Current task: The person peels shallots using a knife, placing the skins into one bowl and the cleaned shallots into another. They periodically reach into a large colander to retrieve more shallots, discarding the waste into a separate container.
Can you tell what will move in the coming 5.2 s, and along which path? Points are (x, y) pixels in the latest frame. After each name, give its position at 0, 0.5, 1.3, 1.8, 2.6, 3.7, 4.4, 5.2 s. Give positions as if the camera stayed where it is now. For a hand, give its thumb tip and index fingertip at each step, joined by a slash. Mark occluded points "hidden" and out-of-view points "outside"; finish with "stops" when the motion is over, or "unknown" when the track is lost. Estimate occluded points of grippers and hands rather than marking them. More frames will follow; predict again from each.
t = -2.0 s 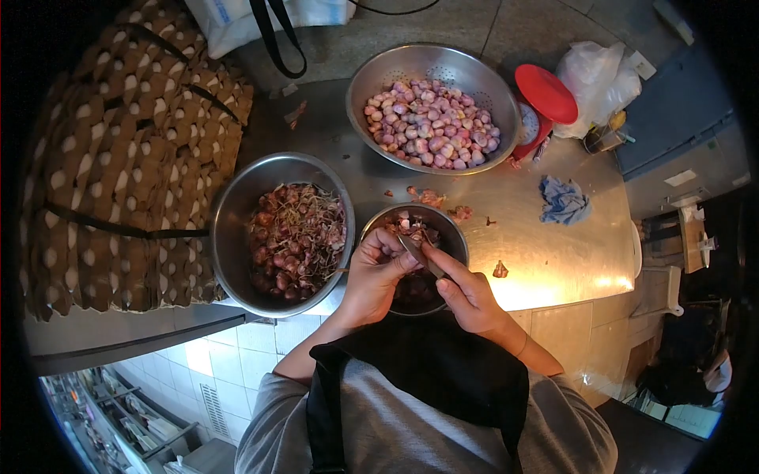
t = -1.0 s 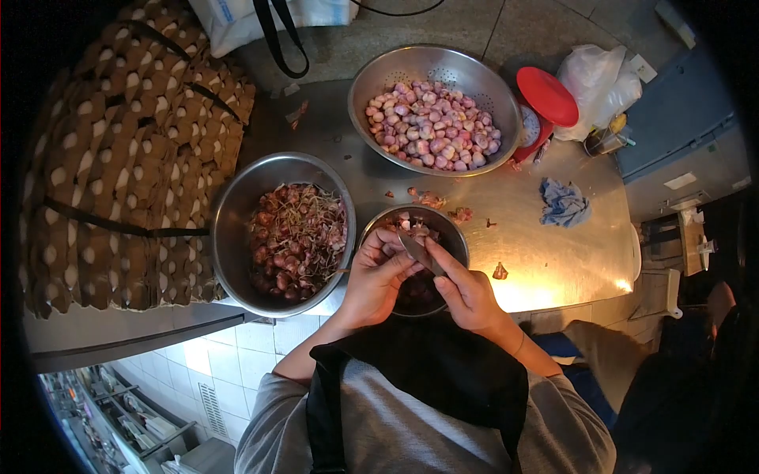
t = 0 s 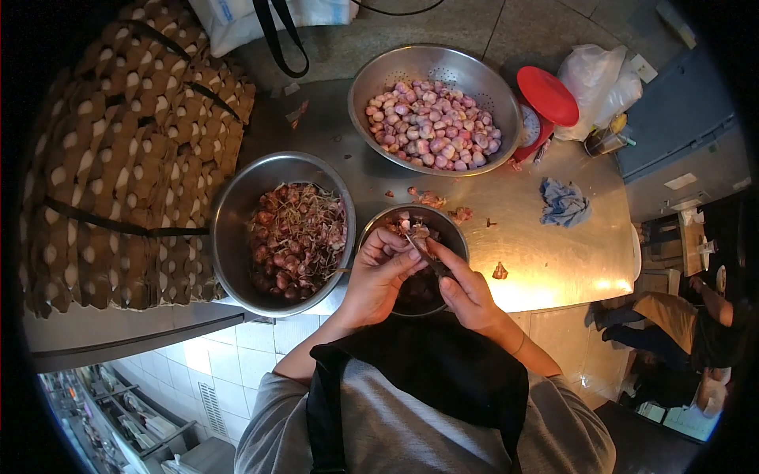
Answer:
small paring knife: (427, 256) (447, 240) (445, 246) (436, 242) (456, 270) (599, 272) (606, 266) (615, 263)
piece of shallot skin: (499, 271) (499, 271) (499, 271) (499, 271) (499, 271) (499, 271) (542, 267) hidden
left hand: (413, 253)/(401, 246) (412, 253)/(403, 245) (411, 255)/(409, 241) (411, 255)/(412, 242) (413, 130)/(415, 101) (479, 205)/(447, 185) (540, 279)/(540, 248) (521, 220)/(515, 218)
right hand: (442, 280)/(433, 249) (456, 265)/(444, 238) (455, 270)/(448, 238) (452, 268)/(442, 239) (464, 292)/(453, 261) (602, 294)/(596, 274) (611, 281)/(604, 260) (618, 284)/(614, 262)

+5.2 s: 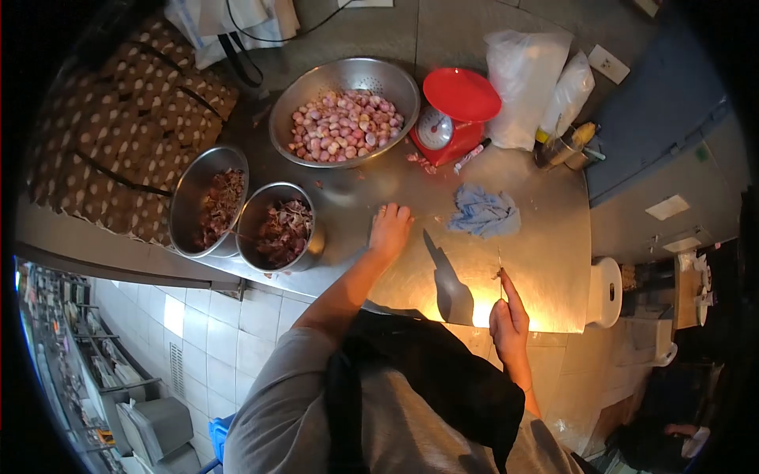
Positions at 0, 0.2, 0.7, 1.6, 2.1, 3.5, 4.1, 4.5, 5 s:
small paring knife: (500, 275) (498, 265) (443, 222) (279, 223) (284, 238) (253, 217) (258, 214) (252, 228) (261, 215)
left hand: (411, 220)/(405, 217) (402, 211)/(392, 218) (275, 226)/(259, 197) (196, 201)/(197, 191) (231, 193)/(235, 188) (246, 225)/(256, 214) (240, 219)/(249, 209) (239, 224)/(239, 215) (248, 226)/(256, 212)
right hand: (500, 301)/(503, 275) (498, 294)/(499, 268) (447, 251)/(446, 225) (274, 248)/(285, 220) (278, 264)/(291, 237) (253, 234)/(258, 225) (259, 240)/(263, 217) (253, 248)/(258, 222) (260, 232)/(266, 219)

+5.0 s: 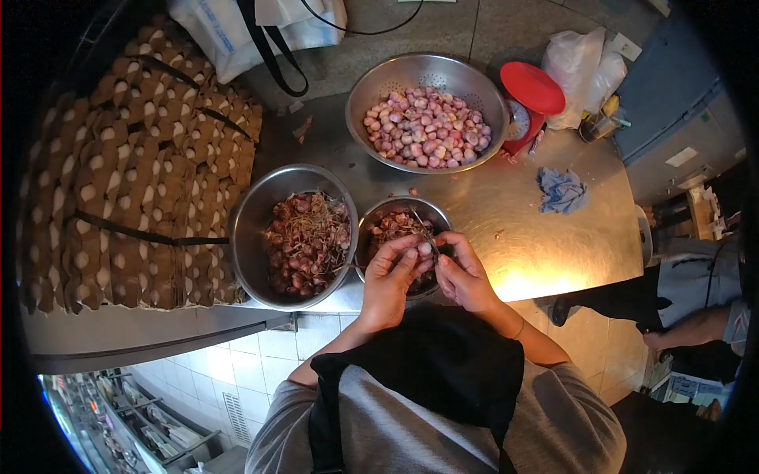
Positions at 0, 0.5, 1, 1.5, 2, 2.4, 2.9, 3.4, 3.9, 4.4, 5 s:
small paring knife: (431, 238) (439, 233) (422, 248) (422, 252) (428, 241) (425, 252) (421, 249) (419, 249) (418, 249) (433, 237) (418, 247)
shallot: (423, 249) (420, 247) (400, 249) (409, 253) (416, 249) (404, 249) stops
left hand: (415, 255)/(413, 236) (417, 256)/(417, 239) (406, 251)/(398, 239) (412, 264)/(385, 244) (414, 258)/(386, 237) (409, 254)/(387, 236) (407, 253)/(388, 237) (406, 254)/(387, 240) (405, 252)/(386, 240) (395, 248)/(397, 236) (401, 253)/(392, 233)
right hand: (441, 257)/(435, 242) (448, 249)/(443, 233) (440, 275)/(427, 242) (439, 275)/(424, 248) (442, 262)/(428, 242) (434, 276)/(423, 247) (435, 272)/(422, 248) (433, 271)/(421, 245) (432, 269)/(418, 246) (441, 256)/(428, 231) (433, 272)/(418, 244)

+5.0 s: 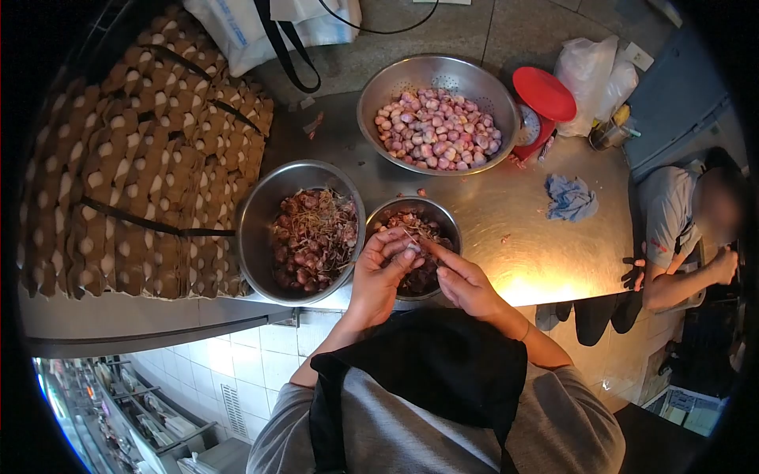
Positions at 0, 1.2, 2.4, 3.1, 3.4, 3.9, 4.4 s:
small paring knife: (425, 248) (432, 239) (436, 232) (428, 241) (422, 244) stops
right hand: (439, 274)/(425, 244) (451, 257)/(431, 240) (449, 254)/(440, 232) (443, 265)/(431, 241) (440, 267)/(428, 243) (439, 265)/(430, 237) (438, 269)/(429, 245)

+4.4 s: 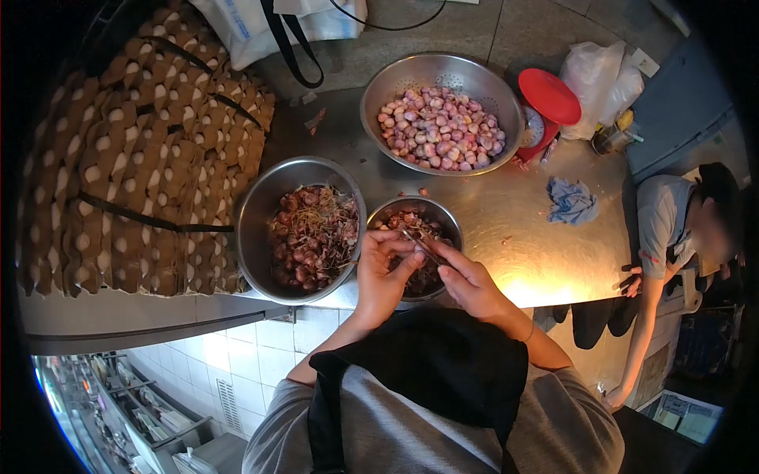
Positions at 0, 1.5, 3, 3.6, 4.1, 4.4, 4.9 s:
small paring knife: (425, 249) (431, 243) (434, 240) (423, 242) (420, 252) (415, 247) (399, 226)
left hand: (419, 256)/(397, 236) (418, 252)/(398, 232) (326, 200)/(318, 194) (395, 238)/(402, 222) (401, 246)/(395, 236) (405, 254)/(398, 244) (389, 234)/(396, 225)
right hand: (441, 271)/(432, 247) (444, 265)/(431, 244) (445, 262)/(437, 241) (434, 273)/(425, 247) (432, 280)/(428, 248) (424, 268)/(423, 242) (409, 247)/(406, 243)

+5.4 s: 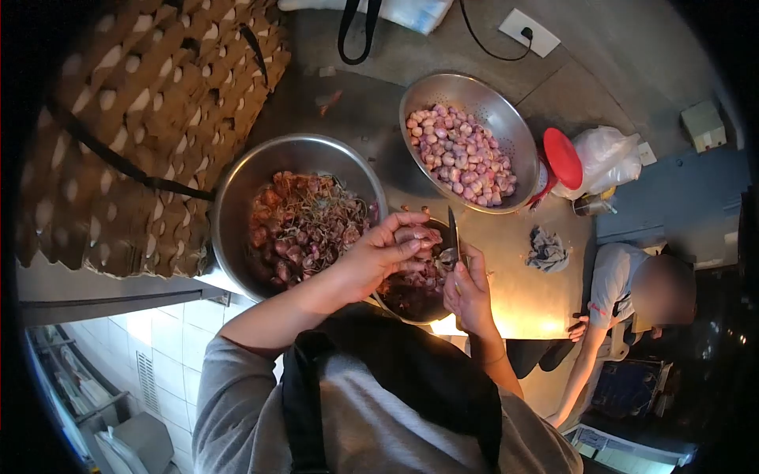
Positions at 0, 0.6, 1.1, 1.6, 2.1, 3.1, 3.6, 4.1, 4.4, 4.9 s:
small paring knife: (454, 241) (462, 261) (478, 253) (461, 271) (453, 265) (452, 263) (444, 265) (461, 256) (473, 258) (467, 274)
shallot: (420, 238) (453, 250) (462, 269) (451, 266) (443, 261) (437, 271) (433, 268) (428, 262) (415, 257) (432, 258)
left hand: (416, 243)/(426, 220) (453, 252)/(455, 239) (458, 272)/(460, 254) (452, 267)/(450, 255) (443, 267)/(439, 252) (436, 276)/(434, 261) (432, 271)/(430, 256) (423, 264)/(428, 250) (412, 255)/(414, 244) (438, 257)/(434, 247)
right hand: (460, 264)/(456, 247) (469, 284)/(473, 251) (485, 276)/(477, 253) (470, 296)/(470, 264) (464, 289)/(453, 265) (463, 286)/(451, 264) (456, 289)/(444, 263) (471, 278)/(457, 254) (480, 280)/(468, 255) (475, 300)/(467, 268)

